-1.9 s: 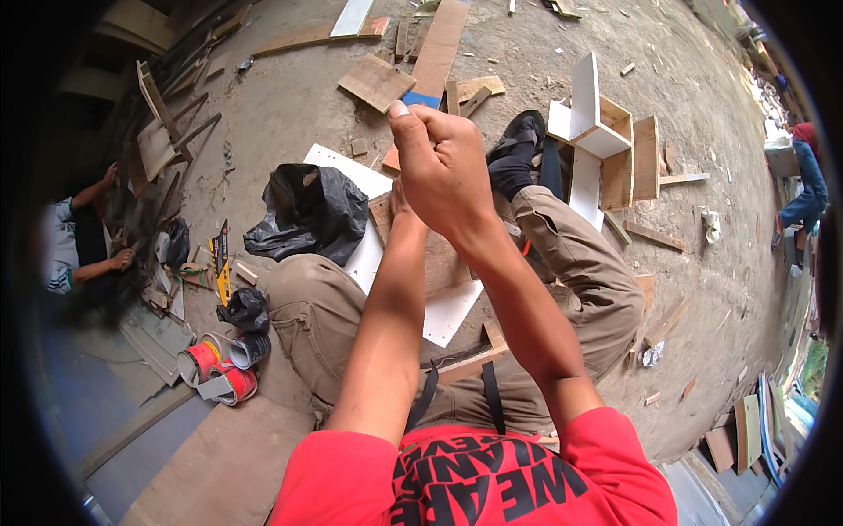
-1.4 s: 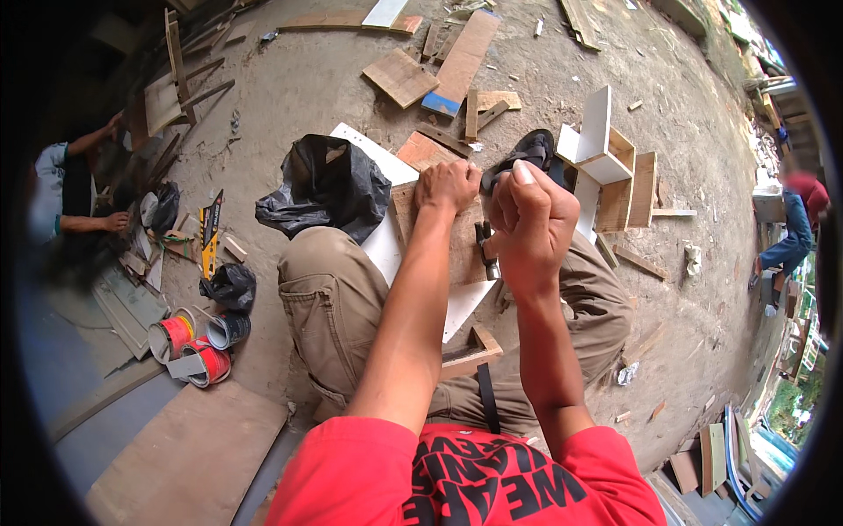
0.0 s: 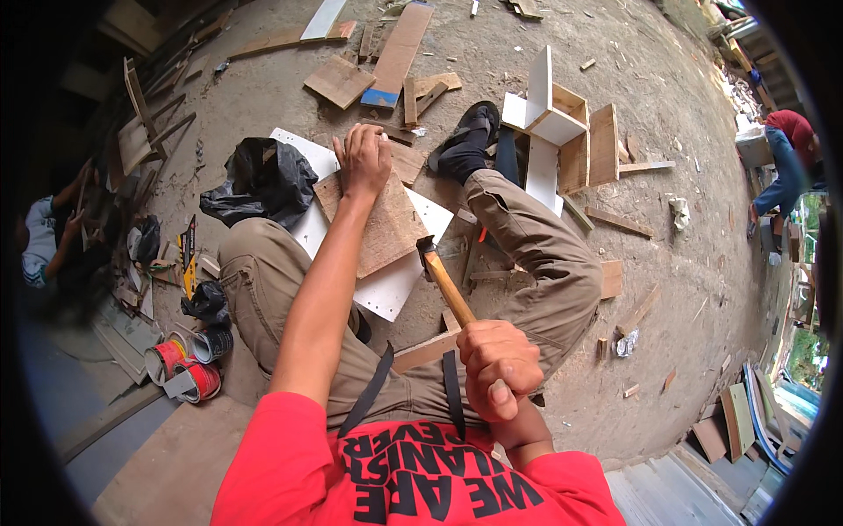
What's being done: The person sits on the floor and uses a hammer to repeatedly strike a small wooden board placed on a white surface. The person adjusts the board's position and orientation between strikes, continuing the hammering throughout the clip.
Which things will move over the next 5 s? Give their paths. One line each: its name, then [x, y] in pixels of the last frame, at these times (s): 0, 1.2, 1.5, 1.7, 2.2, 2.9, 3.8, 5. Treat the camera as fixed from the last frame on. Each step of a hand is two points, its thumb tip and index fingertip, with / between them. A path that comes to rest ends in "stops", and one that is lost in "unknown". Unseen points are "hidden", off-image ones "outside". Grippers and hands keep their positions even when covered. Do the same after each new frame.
claw hammer with wooden handle: [452, 295] hidden hidden hidden hidden [456, 239] stops
small brown wooden board: [377, 221] [379, 215] [379, 215] [379, 215] [379, 215] [379, 215] [379, 215] [354, 202]
left hand: [385, 141]/[381, 131] [441, 229]/[447, 212] [492, 211]/[500, 198] [603, 294]/[617, 290] [592, 323]/[593, 319] [602, 291]/[609, 288] [222, 222]/[237, 219] [301, 186]/[329, 179]
right hand: [491, 386]/[490, 382] [476, 201]/[471, 213] [557, 282]/[563, 273] [598, 336]/[595, 332] [490, 320]/[496, 313] [599, 306]/[600, 301] [307, 185]/[316, 177] [473, 169]/[461, 180]

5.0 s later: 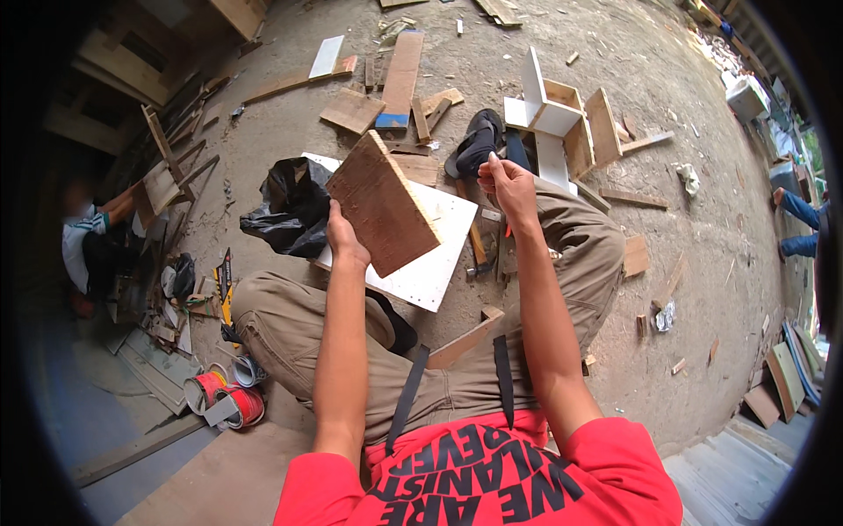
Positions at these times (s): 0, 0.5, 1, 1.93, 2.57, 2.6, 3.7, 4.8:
claw hammer with wooden handle: [477, 243] [468, 224] [474, 219] [519, 189] [449, 210] [443, 212] [479, 178] [462, 239]
small brown wooden board: [383, 204] [376, 229] [369, 231] [379, 200] [339, 162] [341, 166] [393, 213] [386, 214]
left hand: [333, 199]/[357, 192] [369, 214]/[379, 224] [357, 223]/[378, 226] [311, 208]/[338, 189] [266, 203]/[284, 163] [266, 209]/[285, 168] [365, 216]/[373, 214] [446, 180]/[445, 181]
right hand: [485, 162]/[476, 175] [469, 243]/[478, 236] [466, 245]/[482, 239] [489, 173]/[491, 197] [422, 172]/[412, 201] [420, 174]/[407, 206] [454, 169]/[457, 160] [475, 227]/[467, 219]

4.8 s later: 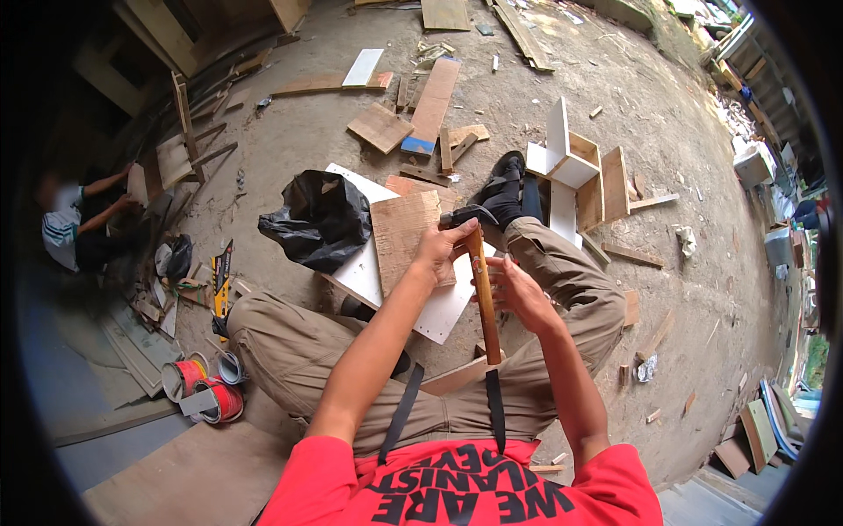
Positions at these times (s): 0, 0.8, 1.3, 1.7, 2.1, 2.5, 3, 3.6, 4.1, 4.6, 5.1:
claw hammer with wooden handle: [482, 279] [487, 251] [481, 244] [487, 248] [453, 264] [457, 267] [497, 258] [478, 239] [526, 203] [545, 211] [544, 194]
small brown wooden board: [410, 241] [436, 253] [432, 252] [444, 247] [438, 245] [438, 245] [443, 251] stops
left hand: [474, 219]/[472, 219] [426, 202]/[423, 197] [428, 201]/[423, 198] [433, 198]/[427, 197] [408, 216]/[400, 203] [397, 223]/[391, 204] [439, 231]/[419, 201] [429, 227]/[417, 204] stops
right hand: [495, 269]/[486, 260] [483, 261]/[490, 244] [478, 250]/[484, 235] [481, 253]/[485, 233] [445, 281]/[460, 252] [452, 285]/[464, 256] [490, 263]/[505, 236] [488, 237]/[479, 227] [514, 227]/[511, 201] [528, 232]/[527, 209] [532, 219]/[524, 191]

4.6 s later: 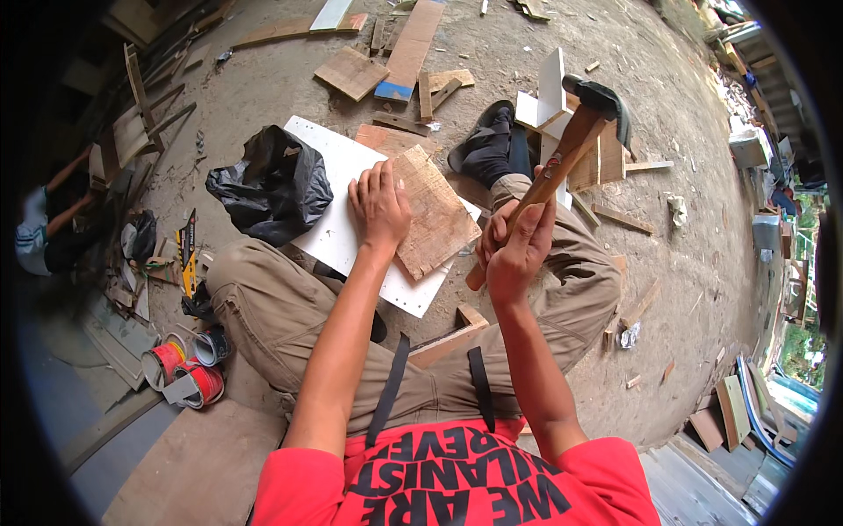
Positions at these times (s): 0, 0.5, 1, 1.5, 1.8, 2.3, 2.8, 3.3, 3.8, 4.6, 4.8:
claw hammer with wooden handle: [548, 180] [551, 163] [526, 172] [490, 180] [510, 161] [566, 168] [482, 194] [497, 205] [502, 202] [512, 222] [506, 218]
left hand: [401, 185]/[389, 159] [399, 186]/[387, 159] [399, 182]/[381, 156] [398, 184]/[381, 160] [399, 183]/[383, 159] [398, 186]/[385, 162] [399, 185]/[380, 160] [399, 182]/[378, 157] [402, 220]/[362, 199] [367, 220]/[368, 196] [356, 221]/[364, 195]
right hand: [527, 205]/[525, 174] [537, 193]/[525, 156] [522, 193]/[499, 176] [491, 200]/[467, 204] [499, 192]/[476, 188] [546, 195]/[510, 198] [476, 220]/[455, 234] [484, 218]/[484, 236] [470, 221]/[489, 220] [473, 234]/[486, 238] [470, 227]/[483, 232]

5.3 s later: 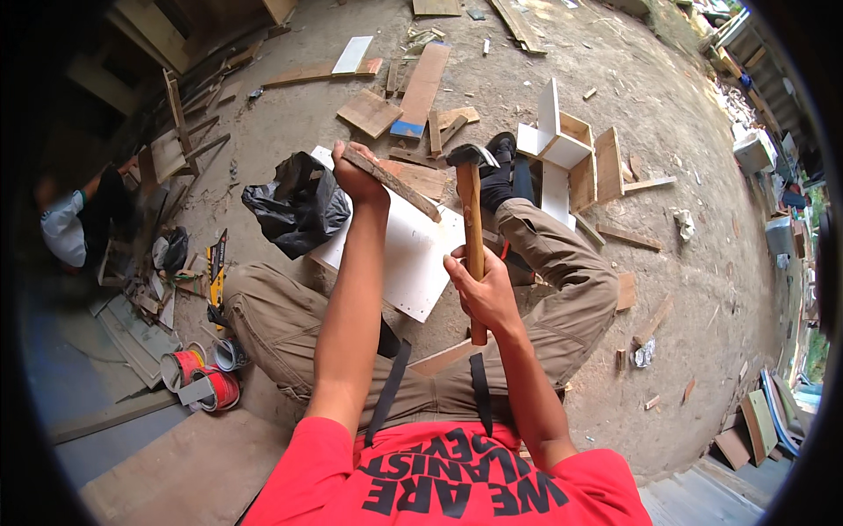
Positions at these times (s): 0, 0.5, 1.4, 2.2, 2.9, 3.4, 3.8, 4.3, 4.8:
claw hammer with wooden handle: [473, 237] [460, 273] [480, 266] [481, 258] [494, 247] [483, 252] [472, 259] [510, 246] [481, 255]
small brown wooden board: [391, 184] [398, 189] [392, 223] [417, 233] [424, 231] stops
left hand: [330, 146]/[359, 157] [348, 140]/[366, 153] [328, 220]/[352, 213] [436, 199]/[436, 179] [436, 190]/[428, 175] stops
right hand: [448, 259]/[453, 265] [453, 293]/[456, 302] [460, 274]/[462, 281] [472, 277]/[473, 269] [481, 271]/[495, 251] [478, 275]/[487, 260] [470, 282]/[478, 265] [490, 273]/[497, 257] [478, 278]/[486, 264]

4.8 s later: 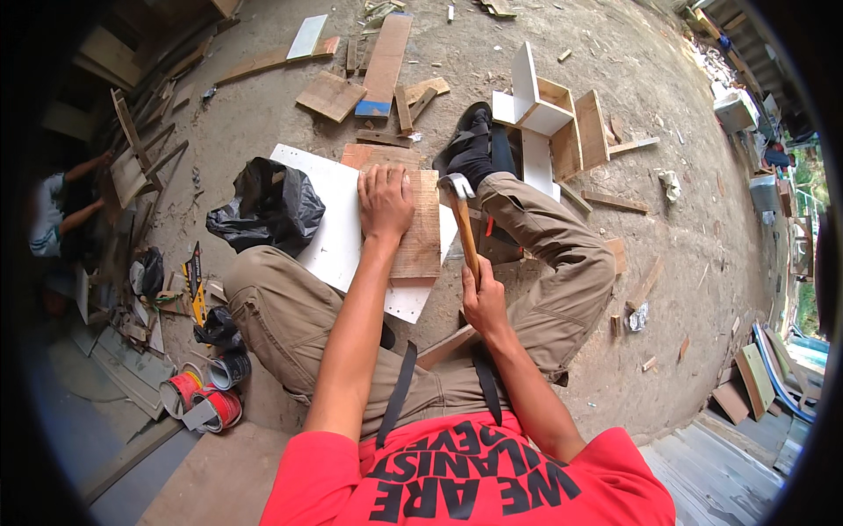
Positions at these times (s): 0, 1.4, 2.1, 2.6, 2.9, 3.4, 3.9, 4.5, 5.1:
claw hammer with wooden handle: [468, 243] [466, 245] [466, 248] [484, 235] [467, 227] [441, 275] [426, 302] [428, 295] [435, 274]
small brown wooden board: [407, 224] [406, 232] [406, 232] [402, 231] [393, 209] [359, 233] [328, 259] [330, 250] [355, 215]
left hand: [406, 181]/[399, 165] [405, 185]/[400, 172] [405, 186]/[400, 172] [448, 232]/[386, 185] [412, 206]/[372, 165] [367, 241]/[383, 180] [335, 272]/[365, 218] [339, 271]/[365, 208] [286, 231]/[335, 210]
right hand: [468, 269]/[474, 252] [466, 270]/[472, 255] [463, 275]/[468, 264] [477, 255]/[480, 250] [472, 257]/[464, 249] [464, 291]/[438, 290] [459, 313]/[432, 318] [459, 316]/[433, 312] [466, 307]/[436, 293]

